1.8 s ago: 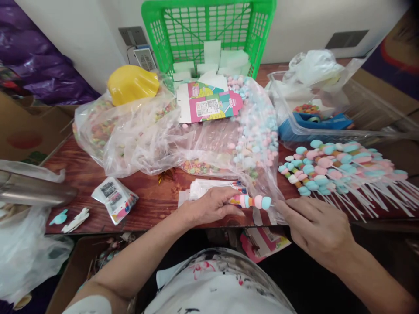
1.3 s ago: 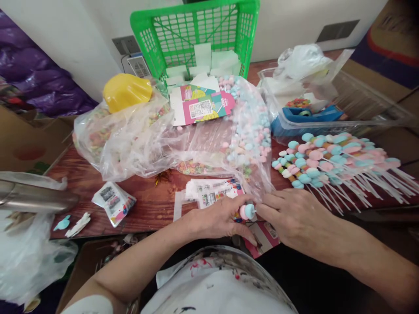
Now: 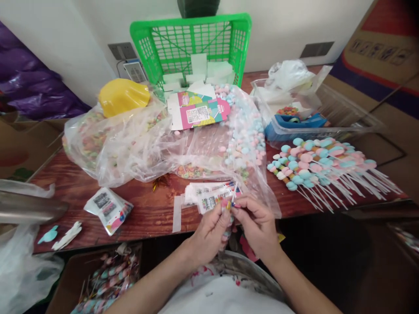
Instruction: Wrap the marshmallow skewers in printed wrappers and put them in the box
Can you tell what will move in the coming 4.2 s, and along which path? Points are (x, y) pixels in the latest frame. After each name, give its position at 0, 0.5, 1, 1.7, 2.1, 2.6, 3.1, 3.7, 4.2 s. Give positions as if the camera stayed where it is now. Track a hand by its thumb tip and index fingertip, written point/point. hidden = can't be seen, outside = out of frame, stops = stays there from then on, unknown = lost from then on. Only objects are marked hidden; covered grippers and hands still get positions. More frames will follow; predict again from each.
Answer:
pastel marshmallow skewer: (227, 225) (217, 235) (224, 230) (177, 237) (154, 241) (136, 252) (147, 232) (145, 223) (155, 229)
printed clear wrapper: (226, 227) (217, 238) (224, 231) (178, 237) (156, 240) (135, 256) (146, 237) (145, 227) (154, 233)
gold twist tie: hidden hidden hidden hidden hidden hidden (176, 177) (179, 183) (185, 173)
left hand: (230, 212)/(234, 207) (229, 217)/(229, 225) (235, 239)/(228, 246) (195, 246)/(197, 251) (153, 241)/(157, 251) (141, 235)/(147, 243) (149, 212)/(155, 213) (144, 203)/(148, 204) (155, 207)/(162, 211)
right hand: (234, 209)/(232, 215) (242, 219)/(226, 211) (239, 220)/(243, 232) (199, 232)/(206, 244) (159, 222)/(163, 228) (169, 178)/(170, 181) (180, 178)/(178, 181) (182, 180)/(181, 182) (191, 171)/(190, 174)

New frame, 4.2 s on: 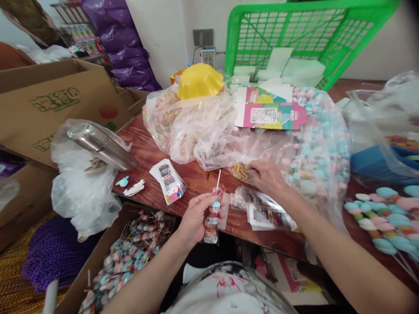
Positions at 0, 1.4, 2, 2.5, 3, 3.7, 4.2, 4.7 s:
pastel marshmallow skewer: (213, 217) (261, 232) (289, 248) (288, 254) (313, 248) (300, 305) (316, 292) (333, 277)
printed clear wrapper: (212, 221) (258, 236) (286, 251) (286, 258) (312, 249) (292, 298) (311, 291) (333, 283)
gold twist tie: (241, 171) (289, 211) (352, 236) (289, 223) (312, 233) hidden hidden hidden
left hand: (218, 197)/(220, 202) (275, 215)/(275, 219) (314, 238)/(308, 239) (302, 236)/(297, 244) (331, 249)/(324, 262) outside (351, 263)/(346, 267) (346, 228)/(330, 235)
right hand: (249, 171)/(245, 174) (301, 214)/(293, 207) (361, 249)/(354, 251) (312, 241)/(310, 237) (319, 252)/(312, 251) outside (346, 254)/(334, 260) (324, 249)/(326, 263)

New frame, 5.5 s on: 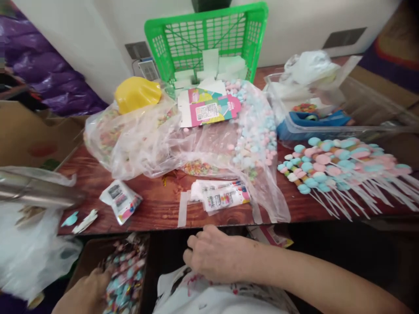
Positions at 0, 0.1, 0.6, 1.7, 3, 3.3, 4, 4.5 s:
pastel marshmallow skewer: hidden hidden (402, 160) (410, 152) hidden (415, 206) (301, 190) (268, 195)
white marshmallow: hidden hidden hidden hidden hidden hidden (280, 168) (254, 176)
left hand: (122, 274)/(131, 261) (154, 250)/(162, 237) (219, 198)/(229, 192) (246, 188)/(252, 187) (350, 137)/(335, 138) (353, 138)/(340, 141) (284, 181)/(286, 164) (255, 189)/(262, 179)
right hand: (194, 261)/(194, 262) (205, 251)/(204, 252) (401, 181)/(387, 178) outside unknown

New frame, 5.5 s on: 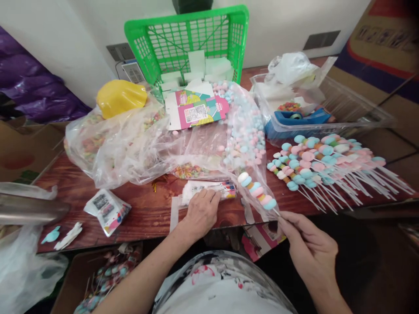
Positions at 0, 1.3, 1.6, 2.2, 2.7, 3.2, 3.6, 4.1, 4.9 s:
pastel marshmallow skewer: (258, 191) (249, 198) (244, 199) (233, 200) (237, 206) (241, 219) (244, 224) (247, 225) (239, 229)
printed clear wrapper: (213, 191) (212, 195) (210, 196) (212, 198) (220, 205) (228, 216) (230, 226) (230, 223) (231, 228)
white marshmallow: (243, 178) (233, 190) (229, 194) (221, 197) (220, 204) hidden hidden hidden hidden
left hand: (213, 203)/(221, 197) (212, 196)/(214, 198) (212, 195)/(213, 198) (215, 198)/(215, 202) (237, 221)/(231, 210) (249, 242)/(243, 226) (249, 258)/(244, 239) (250, 250)/(245, 231) (251, 254)/(242, 238)
right hand: (282, 223)/(279, 217) (281, 220)/(274, 215) (280, 216)/(270, 210) (276, 215)/(256, 208) (288, 216)/(266, 213) (292, 226)/(271, 226) (292, 216)/(274, 217) (297, 237)/(277, 233) (279, 230)/(270, 236)

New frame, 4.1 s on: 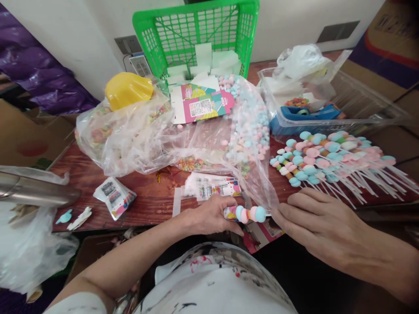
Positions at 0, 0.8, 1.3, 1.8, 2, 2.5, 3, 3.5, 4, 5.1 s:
pastel marshmallow skewer: (245, 215) (237, 219) (236, 219) (243, 220) (246, 219) (241, 218) (236, 215) (226, 220) (231, 222) (192, 233)
printed clear wrapper: (229, 213) (230, 218) (229, 220) (230, 221) (233, 221) (232, 219) (230, 216) (224, 221) (231, 223) (191, 234)
white marshmallow: hidden hidden hidden (222, 218) (224, 219) hidden hidden hidden hidden (183, 250)
left hand: (247, 238)/(243, 221) (247, 242)/(240, 228) (245, 237)/(241, 228) (227, 254)/(245, 225) (243, 246)/(240, 232) (248, 236)/(241, 225) (243, 232)/(235, 220) (241, 248)/(238, 225) (252, 258)/(254, 224) (201, 210)/(206, 224)
right hand: (293, 225)/(273, 222) (275, 221)/(267, 225) (275, 220)/(267, 223) (293, 220)/(274, 220) (294, 221)/(274, 217) (285, 230)/(268, 222) (284, 219)/(270, 225) (255, 219)/(247, 225) (246, 225)/(243, 230) (204, 205)/(204, 211)

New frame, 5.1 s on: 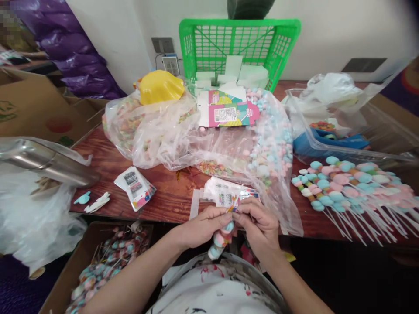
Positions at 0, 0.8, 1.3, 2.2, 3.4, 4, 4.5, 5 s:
pastel marshmallow skewer: (222, 237) (176, 221) (154, 213) (204, 210) (213, 242) (230, 215) (241, 219) (216, 220)
printed clear wrapper: (221, 239) (175, 223) (153, 215) (204, 211) (211, 243) (230, 216) (240, 221) (216, 222)
white marshmallow: (213, 254) hidden hidden hidden hidden hidden (238, 223) hidden
gold twist tie: hidden hidden hidden (204, 194) (239, 229) hidden hidden hidden
left hand: (236, 216)/(233, 231) (195, 224)/(197, 230) (161, 195)/(166, 200) (211, 200)/(212, 211) (242, 247)/(236, 245) (243, 234)/(241, 222) (262, 196)/(278, 194) (228, 221)/(231, 204)
right hand: (236, 211)/(235, 217) (205, 215)/(208, 225) (192, 180)/(193, 182) (220, 201)/(207, 197) (253, 250)/(239, 251) (244, 227)/(244, 234) (251, 214)/(257, 225) (224, 209)/(230, 216)

